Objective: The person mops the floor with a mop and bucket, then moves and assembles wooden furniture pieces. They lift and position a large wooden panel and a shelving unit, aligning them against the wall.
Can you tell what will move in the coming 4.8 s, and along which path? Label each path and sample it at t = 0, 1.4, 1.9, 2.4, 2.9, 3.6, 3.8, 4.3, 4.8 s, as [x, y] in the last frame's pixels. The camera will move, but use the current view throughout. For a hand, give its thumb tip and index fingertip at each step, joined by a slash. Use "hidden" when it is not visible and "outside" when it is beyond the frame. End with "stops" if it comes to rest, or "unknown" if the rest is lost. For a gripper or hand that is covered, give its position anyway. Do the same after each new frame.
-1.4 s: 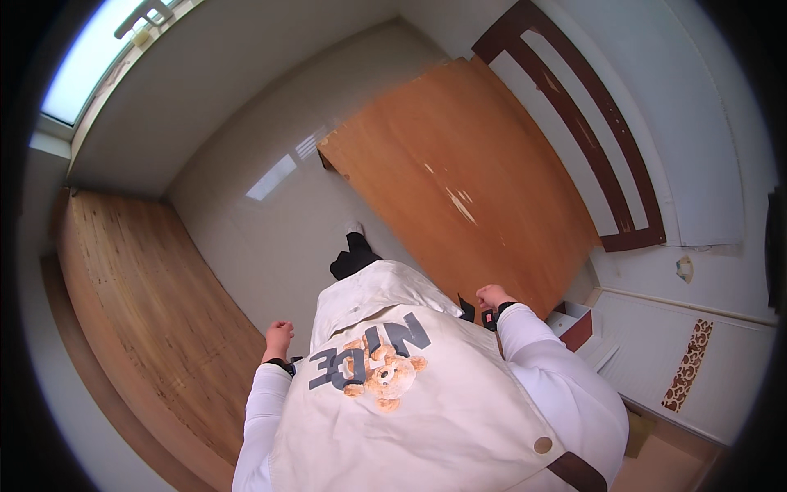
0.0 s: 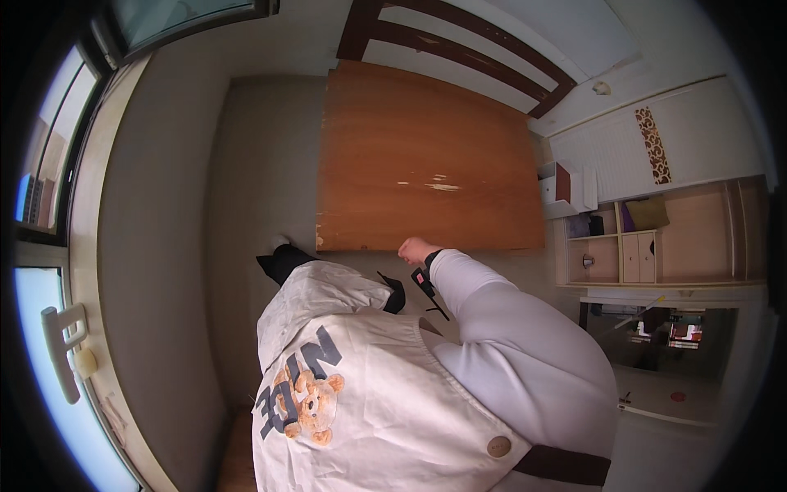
left hand: [284, 386]/[283, 387] [264, 376]/[263, 377] [272, 384]/[271, 386] [278, 387]/[277, 389] [289, 389]/[289, 391] [279, 372]/[279, 374] [275, 373]/[276, 377] [263, 379]/[261, 380] [248, 353]/[246, 352]
right hand: [398, 255]/[398, 258] [394, 258]/[395, 262] [393, 250]/[392, 253] [395, 259]/[395, 262] [399, 263]/[400, 266] [393, 247]/[392, 249] [399, 258]/[398, 261] [427, 297]/[427, 302] [451, 320]/[450, 327]

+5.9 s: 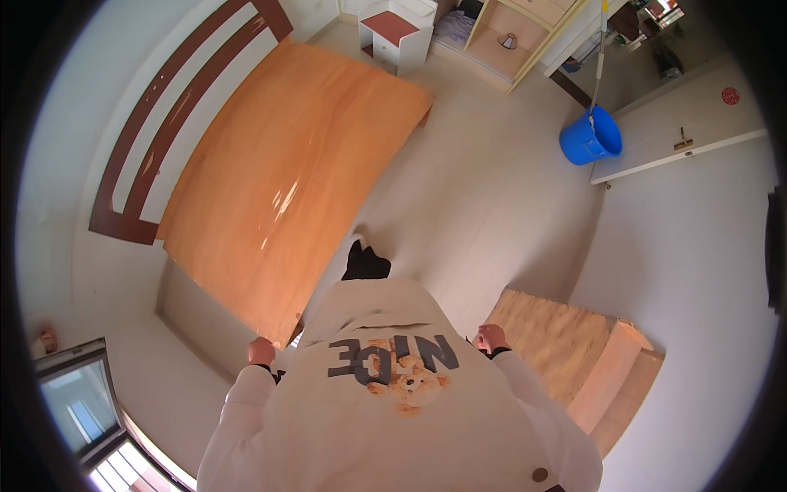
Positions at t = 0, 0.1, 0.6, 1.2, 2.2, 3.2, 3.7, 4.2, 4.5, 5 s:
left hand: [268, 348]/[268, 347] [273, 325]/[273, 325] [291, 239]/[293, 239] [366, 216]/[366, 221] [402, 141]/[399, 142] [552, 128]/[547, 129] [575, 144]/[570, 145] [581, 149]/[578, 150] [574, 150]/[570, 151] [565, 145]/[562, 144]
right hand: [478, 329]/[475, 331] [484, 327]/[482, 330] [497, 283]/[494, 282] [564, 150]/[561, 150] [509, 56]/[510, 58] [422, 29]/[419, 34] [456, 44]/[453, 48] [460, 39]/[456, 41] [464, 37]/[459, 39] [476, 24]/[474, 26]

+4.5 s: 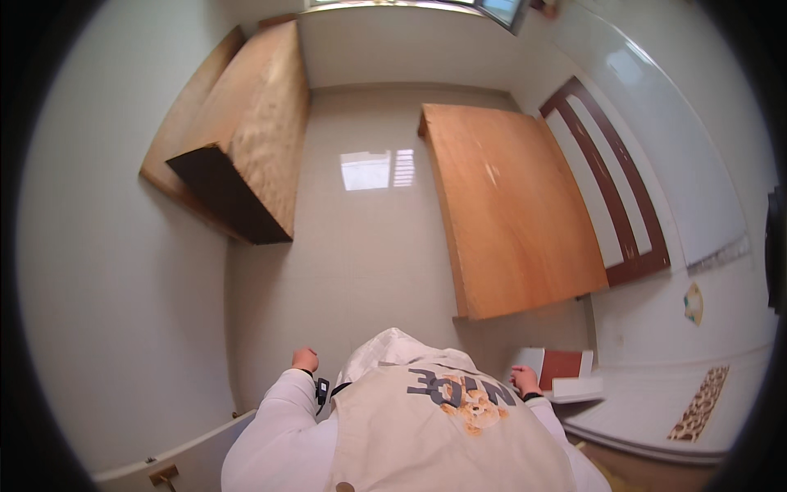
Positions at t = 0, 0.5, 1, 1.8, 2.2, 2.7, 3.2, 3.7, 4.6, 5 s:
left hand: [310, 358]/[314, 356] [327, 347]/[331, 347] [327, 353]/[331, 348] [328, 349]/[332, 346] [328, 347]/[334, 347] [328, 350]/[332, 347] [339, 367]/[343, 366] [317, 418]/[315, 417] [234, 359]/[230, 355] [169, 247]/[167, 245]
right hand: [512, 374]/[512, 369] [514, 415]/[513, 413] [515, 410]/[514, 408] [511, 413]/[510, 411] [507, 414]/[505, 412] [501, 420]/[500, 417] [507, 424]/[506, 421] [521, 374]/[520, 367] [435, 305]/[435, 301] [319, 188]/[322, 187]

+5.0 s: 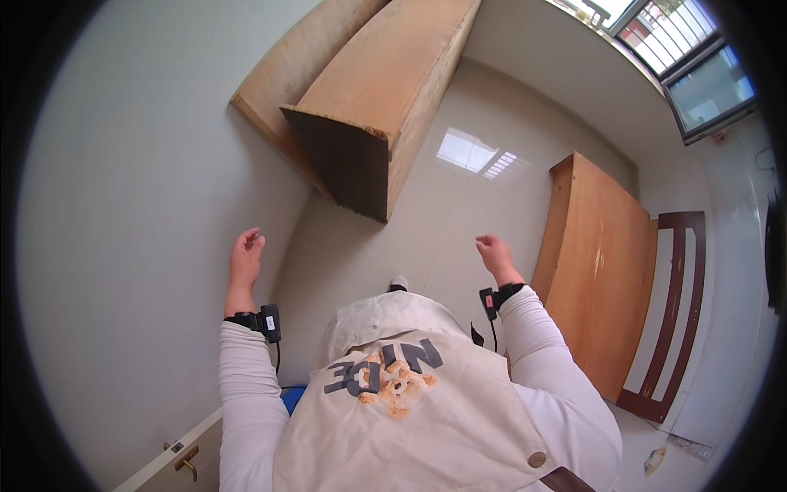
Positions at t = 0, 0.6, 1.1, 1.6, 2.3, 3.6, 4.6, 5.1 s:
wooden bed base box with three compartments: [381, 105] [407, 81] [430, 88] [440, 110] [441, 138] [438, 137] [440, 172] [450, 196]
left hand: [261, 240]/[257, 232] [289, 130]/[284, 118] [298, 134]/[301, 130] [317, 133]/[319, 126] [351, 164]/[358, 149] [389, 180]/[389, 174] [404, 217]/[404, 212] [407, 252]/[409, 247]
right hand: [479, 245]/[479, 242] [348, 131]/[354, 117] [351, 144]/[358, 142] [380, 151]/[386, 144] [398, 143]/[402, 137] [461, 188]/[465, 178] [478, 236]/[479, 227] [478, 280]/[480, 271]

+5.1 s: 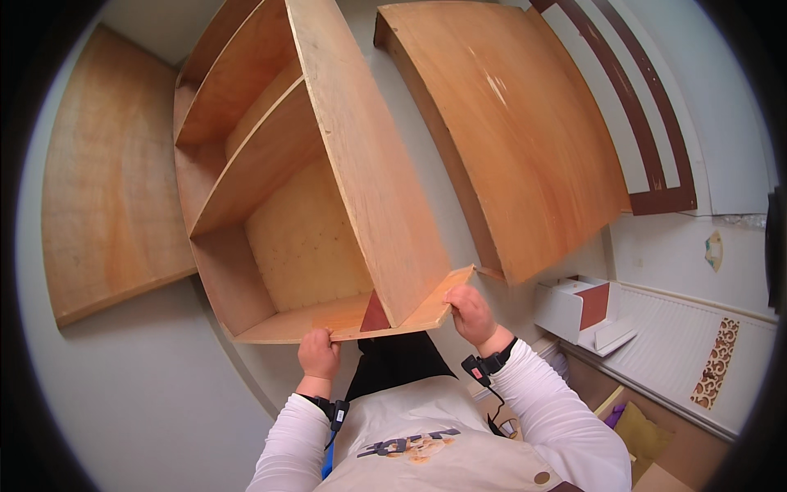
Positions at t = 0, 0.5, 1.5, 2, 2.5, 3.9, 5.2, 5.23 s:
wooden bed base box with three compartments: [301, 172] [302, 196] [323, 205] [321, 209] [316, 210] [326, 215] [316, 139] [316, 139]
left hand: [336, 338]/[331, 333] [351, 340]/[345, 337] [400, 325]/[392, 325] [414, 313]/[409, 313] [343, 322]/[325, 324] [315, 336]/[316, 336] [324, 337]/[328, 342] [326, 339]/[329, 345]
right hand: [453, 305]/[447, 298] [462, 309]/[460, 301] [473, 297]/[474, 291] [478, 284]/[475, 277] [448, 288]/[445, 294] [451, 289]/[456, 289] [470, 285]/[467, 291] [478, 289]/[473, 295]

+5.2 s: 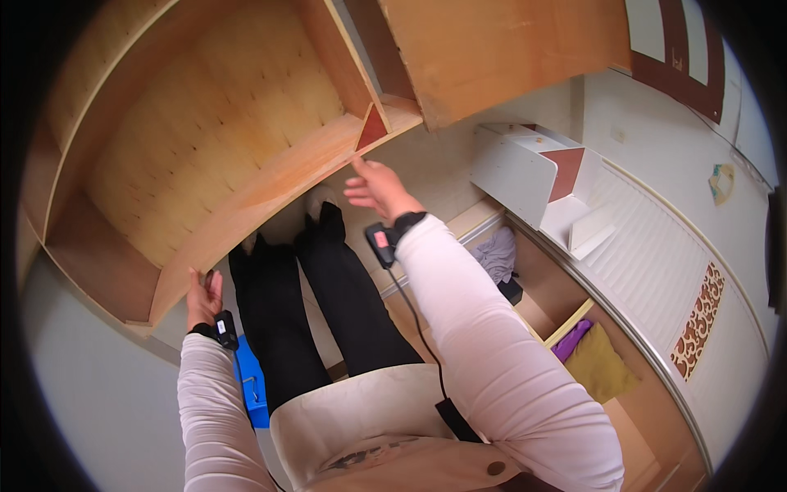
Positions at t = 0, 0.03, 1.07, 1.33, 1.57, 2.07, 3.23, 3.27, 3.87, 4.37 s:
left hand: [194, 269]/[203, 269] [195, 273]/[205, 274] [274, 466]/[264, 458] [271, 452]/[270, 449] [248, 455]/[253, 454] [202, 449]/[201, 443] unknown
right hand: [354, 161]/[356, 165] [367, 167]/[367, 172] [509, 243]/[505, 231] [483, 244]/[476, 230] [385, 312]/[379, 289] [277, 436]/[277, 419] [168, 441]/[168, 442] [161, 447]/[163, 447] [71, 412]/[71, 401] [69, 404]/[71, 394]

